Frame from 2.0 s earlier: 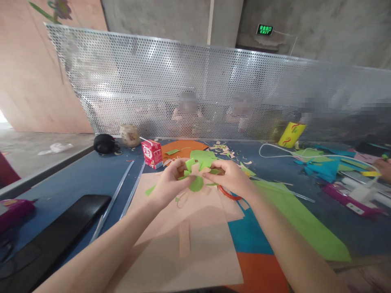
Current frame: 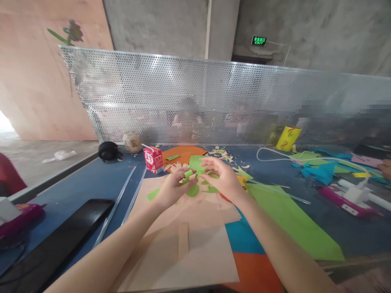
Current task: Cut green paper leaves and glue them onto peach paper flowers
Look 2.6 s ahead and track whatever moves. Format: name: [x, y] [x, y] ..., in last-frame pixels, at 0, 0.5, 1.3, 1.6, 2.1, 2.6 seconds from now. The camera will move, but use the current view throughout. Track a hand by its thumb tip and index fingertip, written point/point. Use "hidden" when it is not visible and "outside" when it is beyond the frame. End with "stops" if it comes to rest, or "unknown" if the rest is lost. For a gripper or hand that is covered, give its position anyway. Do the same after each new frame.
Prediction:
bunch of green and peach paper cutouts: [192, 181] [193, 183] [190, 186] [191, 201] stops
left hand: [197, 179]/[198, 180] [197, 180]/[194, 187] [188, 170]/[185, 161] [185, 167]/[183, 158] [190, 174]/[190, 162] [192, 178]/[190, 159]
right hand: [203, 175]/[201, 161] [204, 175]/[201, 160] [201, 177]/[199, 161] [197, 180]/[195, 165] [205, 171]/[200, 166] [199, 178]/[194, 173]

